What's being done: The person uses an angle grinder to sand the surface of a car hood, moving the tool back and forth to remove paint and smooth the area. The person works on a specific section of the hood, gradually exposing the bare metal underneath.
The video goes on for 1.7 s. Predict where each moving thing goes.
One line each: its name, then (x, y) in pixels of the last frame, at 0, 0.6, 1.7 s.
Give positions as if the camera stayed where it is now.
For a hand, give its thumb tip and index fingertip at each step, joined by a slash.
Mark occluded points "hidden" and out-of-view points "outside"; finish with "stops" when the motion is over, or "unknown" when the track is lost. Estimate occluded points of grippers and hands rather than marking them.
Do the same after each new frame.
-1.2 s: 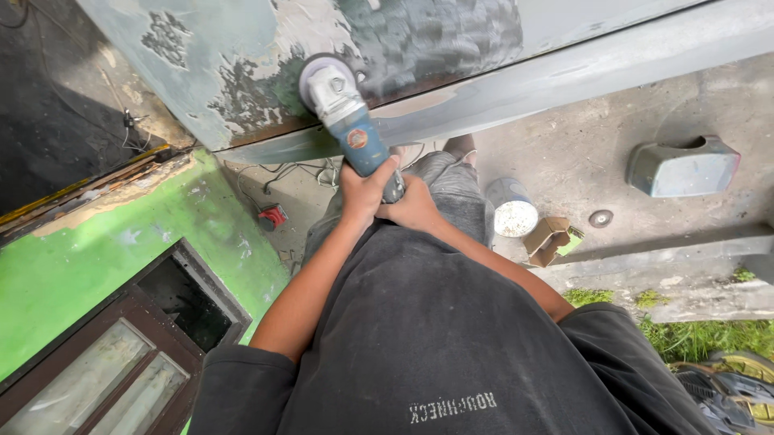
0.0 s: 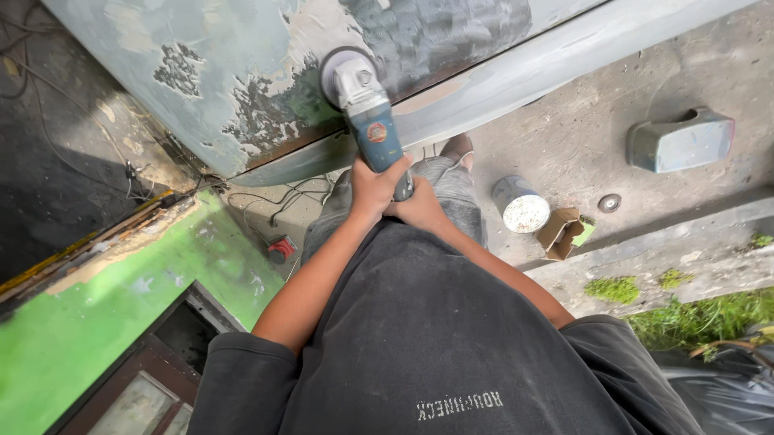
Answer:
blue and silver angle grinder: (371, 123) (367, 132) (350, 135)
left hand: (413, 158)/(386, 152) (406, 175)/(379, 164) (401, 177)/(378, 171)
right hand: (378, 209)/(390, 200) (364, 216)/(375, 208) (364, 221)/(374, 206)

